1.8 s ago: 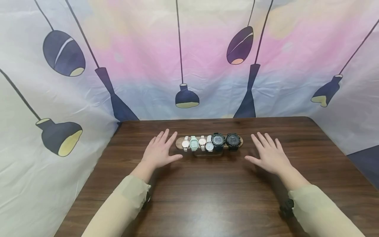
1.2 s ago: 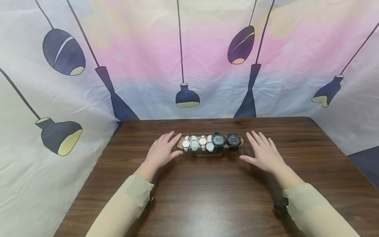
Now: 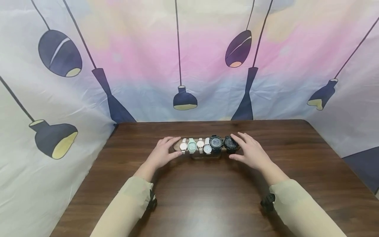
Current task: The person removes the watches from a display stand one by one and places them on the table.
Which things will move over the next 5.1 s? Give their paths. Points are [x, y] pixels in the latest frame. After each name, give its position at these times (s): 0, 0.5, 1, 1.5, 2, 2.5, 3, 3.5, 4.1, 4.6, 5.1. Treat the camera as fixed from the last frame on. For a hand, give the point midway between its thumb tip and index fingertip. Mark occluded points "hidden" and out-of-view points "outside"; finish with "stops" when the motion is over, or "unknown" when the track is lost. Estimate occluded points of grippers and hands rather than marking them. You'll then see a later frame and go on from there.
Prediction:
black digital sports watch: [231, 143] [231, 143] [232, 143] [236, 143] [241, 145] [246, 148] [246, 154] [244, 160] [239, 166] [239, 167] [230, 172]
right hand: [227, 145] [226, 144] [227, 144] [231, 145] [236, 147] [240, 150] [241, 156] [239, 163] [233, 169] [232, 170] [223, 175]

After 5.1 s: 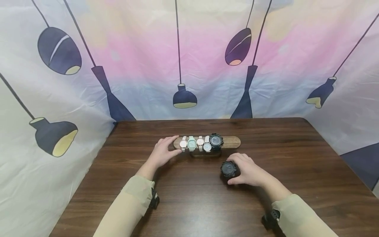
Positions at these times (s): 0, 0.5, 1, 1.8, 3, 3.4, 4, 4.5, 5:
black digital sports watch: [229, 170] [224, 170] [220, 172] [218, 174] stops
right hand: [223, 173] [216, 172] [212, 173] [208, 175] [215, 162] [218, 153] [222, 144] [216, 142] [214, 143]

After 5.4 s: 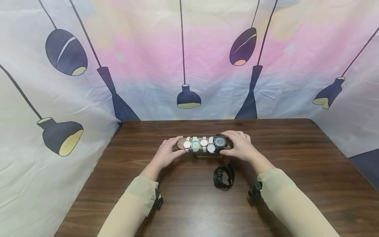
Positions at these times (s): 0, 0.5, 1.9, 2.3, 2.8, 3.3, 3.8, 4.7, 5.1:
black digital watch with gray face: [220, 142] [225, 142] [237, 142] [240, 142] [246, 143] [251, 148] [252, 155] [250, 167] [248, 171]
right hand: [216, 143] [221, 143] [234, 143] [236, 143] [243, 144] [247, 149] [248, 156] [246, 168] [242, 171]

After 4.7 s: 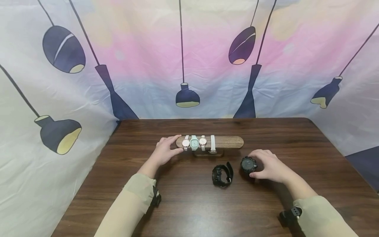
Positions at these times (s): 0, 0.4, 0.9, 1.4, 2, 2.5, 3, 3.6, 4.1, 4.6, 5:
black digital watch with gray face: [249, 165] [246, 170] [246, 173] stops
right hand: [245, 167] [241, 170] [238, 174] [236, 174] [237, 164] [235, 156] [229, 149] [222, 145] [216, 145] [212, 145] [210, 144]

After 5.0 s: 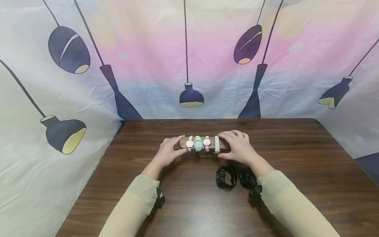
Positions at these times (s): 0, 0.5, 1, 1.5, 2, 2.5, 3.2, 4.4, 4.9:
white-strap watch with round white dial: [217, 145] [217, 145] [217, 145] [217, 145] [224, 145] [232, 145] [237, 144] [242, 144] [245, 144]
right hand: [214, 145] [211, 144] [213, 144] [210, 144] [217, 144] [225, 144] [230, 144] [235, 143] [238, 144]

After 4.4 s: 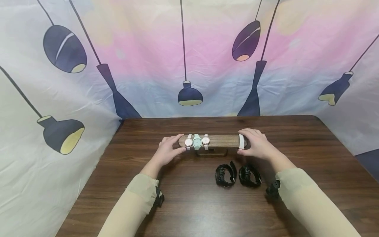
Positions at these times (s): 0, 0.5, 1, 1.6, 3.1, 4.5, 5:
white-strap watch with round white dial: [242, 142] [244, 142] [249, 143] [251, 152] [269, 170] [269, 177] [268, 177]
right hand: [234, 142] [237, 142] [241, 143] [246, 147] [263, 164] [266, 170] [266, 169]

